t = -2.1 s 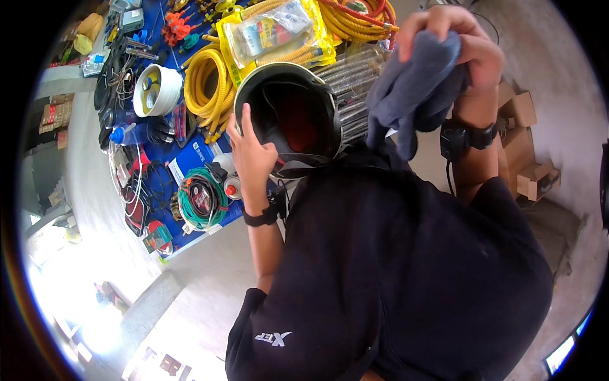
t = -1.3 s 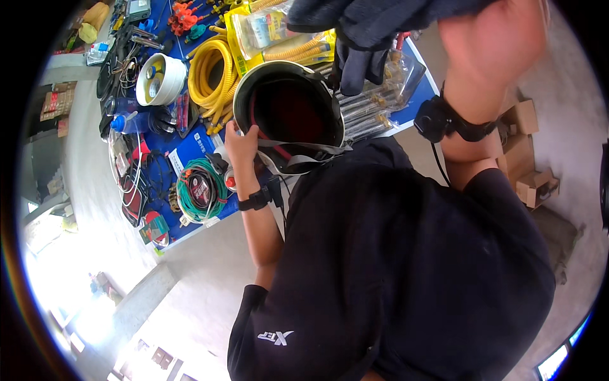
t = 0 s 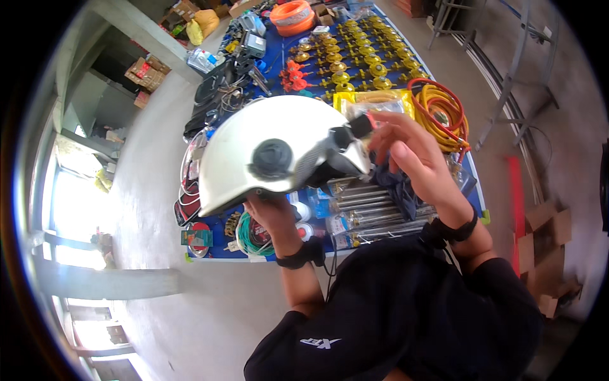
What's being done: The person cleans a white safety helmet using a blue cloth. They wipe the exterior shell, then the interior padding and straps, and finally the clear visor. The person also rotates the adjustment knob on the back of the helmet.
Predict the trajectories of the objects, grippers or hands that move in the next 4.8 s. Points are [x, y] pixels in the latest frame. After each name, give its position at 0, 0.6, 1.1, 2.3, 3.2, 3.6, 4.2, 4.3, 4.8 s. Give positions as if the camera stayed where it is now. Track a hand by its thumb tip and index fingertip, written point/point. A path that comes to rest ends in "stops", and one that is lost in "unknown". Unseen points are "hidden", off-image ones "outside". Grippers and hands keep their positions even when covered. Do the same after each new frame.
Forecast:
white safety helmet: [281, 150] [286, 106] [283, 85] [362, 179] [337, 181] [351, 182] [385, 189] [391, 193] [417, 183]
clear visor: [459, 176] [459, 176] [459, 176] [459, 176] [443, 180] [477, 155] [490, 161] [485, 150] [485, 140]
left hand: [265, 181]/[248, 169] [249, 162]/[247, 147] [256, 139]/[266, 119] [316, 196]/[315, 185] [313, 208]/[310, 197] [309, 201]/[302, 191] [348, 194]/[347, 186] [356, 197]/[356, 189] [393, 163]/[395, 150]
right hand: [386, 147]/[371, 128] [376, 192]/[381, 162] [398, 145]/[395, 131] [399, 212]/[419, 157] [434, 175]/[461, 164] [487, 168]/[494, 183] [525, 140]/[511, 142] [524, 137]/[510, 136] [502, 126]/[492, 121]

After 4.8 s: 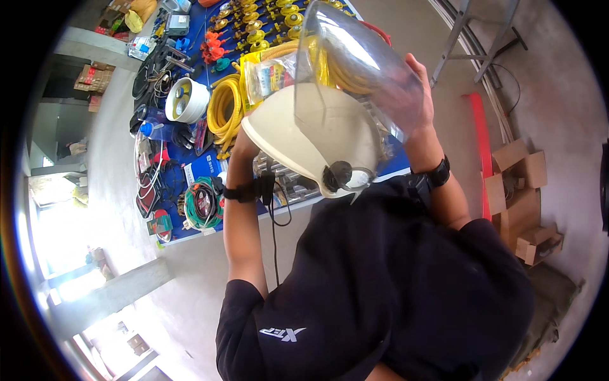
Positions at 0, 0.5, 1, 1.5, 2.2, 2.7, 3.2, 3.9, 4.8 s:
white safety helmet: [316, 136] [338, 129] [345, 132] [332, 126] [346, 152] [340, 144] [339, 145] [339, 146] [338, 150]
clear visor: [354, 81] [358, 97] [349, 115] [328, 85] [348, 123] [351, 126] [348, 126] [349, 129] [347, 135]
left hand: [282, 121]/[285, 107] [305, 101]/[308, 88] [302, 140]/[294, 123] [346, 148]/[314, 111] [348, 166]/[332, 140] [340, 161]/[323, 135] [338, 155]/[325, 132] [333, 158]/[324, 135] [335, 168]/[318, 138]
right hand: [414, 57]/[391, 52] [405, 58]/[370, 58] [374, 69]/[349, 80] [373, 65]/[345, 64] [359, 116]/[357, 84] [338, 123]/[359, 111] [338, 102]/[355, 101] [338, 106]/[354, 106] [334, 111]/[349, 111]

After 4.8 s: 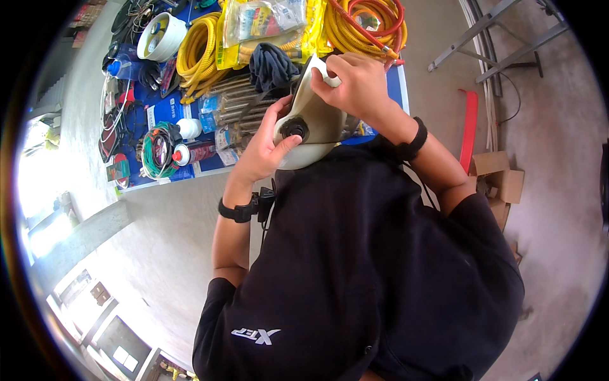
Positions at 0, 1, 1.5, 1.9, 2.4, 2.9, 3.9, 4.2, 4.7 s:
white safety helmet: [310, 116] [296, 101] [283, 96] [283, 90] [279, 92] [239, 49] [253, 71] [256, 68] [258, 75]
clear visor: [324, 110] [313, 98] [301, 83] [309, 75] [301, 60] [278, 14] [267, 28] [271, 28] [277, 37]
left hand: [303, 138]/[290, 98] [293, 121]/[277, 81] [267, 103]/[249, 70] [268, 100]/[247, 62] [258, 99]/[235, 66] [232, 87]/[186, 49] [253, 95]/[218, 54] [260, 91]/[225, 52] [271, 98]/[241, 63]
right hand: [316, 71]/[335, 75] [308, 111]/[324, 72] [287, 95]/[287, 45] [277, 122]/[279, 50] [314, 108]/[348, 44] [327, 60]/[308, 21] [272, 78]/[295, 11] [271, 81]/[293, 17] [277, 91]/[291, 25]

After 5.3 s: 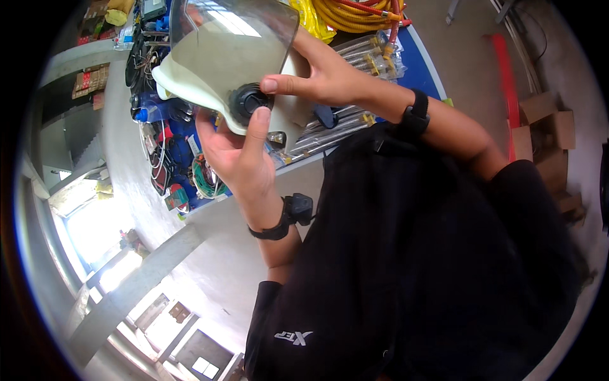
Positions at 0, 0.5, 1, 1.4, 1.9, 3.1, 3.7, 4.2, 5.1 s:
white safety helmet: [240, 84] [250, 82] [247, 82] [237, 77] [229, 75] [270, 84] [282, 88] [309, 95] [298, 92]
clear visor: [233, 43] [236, 38] [236, 37] [234, 33] [228, 34] [228, 47] [212, 57] [218, 74] [203, 100]
left hand: [264, 109]/[217, 85] [273, 111]/[213, 89] [279, 110]/[219, 87] [278, 109]/[211, 88] [278, 112]/[206, 87] [306, 127]/[244, 92] [313, 119]/[259, 80] [326, 121]/[284, 78] [302, 133]/[260, 80]
right hand: [262, 91]/[253, 20] [267, 86]/[257, 21] [270, 83]/[257, 23] [274, 84]/[257, 19] [269, 98]/[256, 13] [297, 113]/[259, 21] [295, 102]/[276, 38] [297, 105]/[279, 43] [321, 69]/[319, 9]

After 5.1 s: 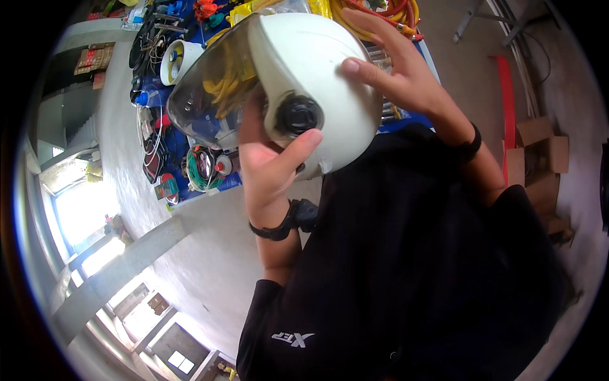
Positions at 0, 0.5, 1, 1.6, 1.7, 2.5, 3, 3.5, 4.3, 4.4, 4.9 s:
white safety helmet: [316, 90] [342, 108] [338, 108] [326, 107] [326, 107] [322, 105] [322, 108] [322, 115] [323, 116] [324, 115] [321, 108]
clear visor: [219, 86] [268, 75] [279, 80] [273, 84] [272, 85] [268, 87] [266, 82] [263, 74] [260, 75] [260, 74] [261, 89]
left hand: [318, 133]/[279, 74] [346, 123]/[328, 79] [334, 110]/[325, 80] [327, 111]/[316, 82] [328, 111]/[315, 83] [311, 105]/[307, 88] [305, 119]/[289, 88] [293, 99]/[284, 94] [295, 111]/[286, 97] [290, 109]/[285, 97] [280, 106]/[289, 93]
right hand: [342, 72]/[346, 12] [334, 108]/[317, 31] [323, 98]/[314, 47] [334, 125]/[320, 97] [335, 130]/[319, 99] [326, 113]/[318, 102] [323, 98]/[309, 93] [297, 77]/[290, 71] [295, 81]/[285, 77] [298, 81]/[287, 75] [321, 109]/[315, 101]

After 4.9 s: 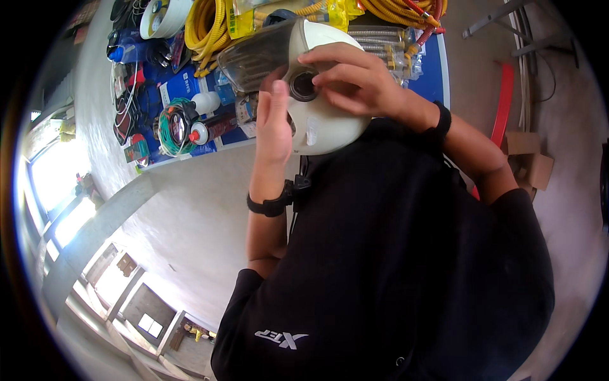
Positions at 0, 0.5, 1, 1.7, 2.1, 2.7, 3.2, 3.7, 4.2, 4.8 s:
white safety helmet: [325, 90] [324, 90] [328, 89] [333, 98] [340, 99] [338, 97] [335, 97] [336, 97] [327, 96] [309, 86]
clear visor: [257, 57] [256, 59] [263, 55] [265, 64] [257, 58] [252, 45] [251, 45] [255, 50] [247, 55] [229, 74]
left hand: [276, 81]/[288, 64] [303, 93]/[284, 62] [307, 91]/[290, 57] [322, 103]/[304, 65] [326, 109]/[306, 64] [318, 97]/[296, 59] [307, 81]/[296, 55] [307, 80]/[296, 54] [297, 79]/[294, 56] [283, 89]/[276, 68]
right hand: [325, 91]/[321, 82] [330, 98]/[323, 91] [316, 48]/[322, 18] [294, 50]/[294, 20] [304, 43]/[291, 29] [306, 40]/[301, 35] [302, 41]/[295, 27] [321, 61]/[329, 13] [314, 82]/[311, 30] [297, 87]/[349, 43]

